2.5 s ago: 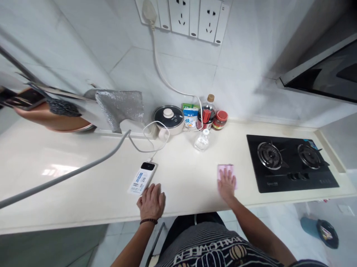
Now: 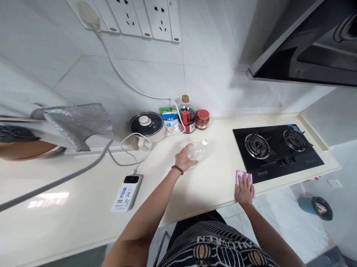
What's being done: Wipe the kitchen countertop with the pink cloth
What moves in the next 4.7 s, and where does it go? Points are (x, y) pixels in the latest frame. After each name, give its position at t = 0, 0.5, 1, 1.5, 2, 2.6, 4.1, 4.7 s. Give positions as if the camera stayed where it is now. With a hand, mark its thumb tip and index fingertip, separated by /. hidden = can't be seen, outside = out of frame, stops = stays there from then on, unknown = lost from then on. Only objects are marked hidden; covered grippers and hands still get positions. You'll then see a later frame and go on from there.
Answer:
pink cloth: (244, 182) (245, 182) (217, 166) (206, 173) (200, 146) (202, 179) (221, 180) (204, 198)
clear plastic bottle: (197, 151) (187, 147) (176, 143) stops
right hand: (238, 185)/(240, 176) (238, 185)/(240, 176) (212, 172)/(209, 164) (203, 183)/(197, 175) (194, 150)/(191, 144) (200, 191)/(192, 184) (214, 183)/(216, 173) (197, 211)/(193, 199)

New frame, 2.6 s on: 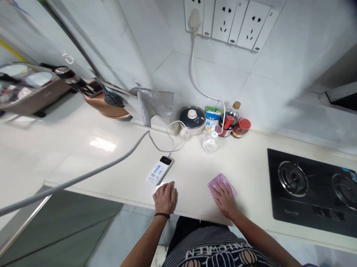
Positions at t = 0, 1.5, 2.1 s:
pink cloth: (222, 187) (241, 197) (218, 206)
right hand: (216, 197)/(211, 186) (232, 196)/(237, 187) (209, 216)/(208, 202)

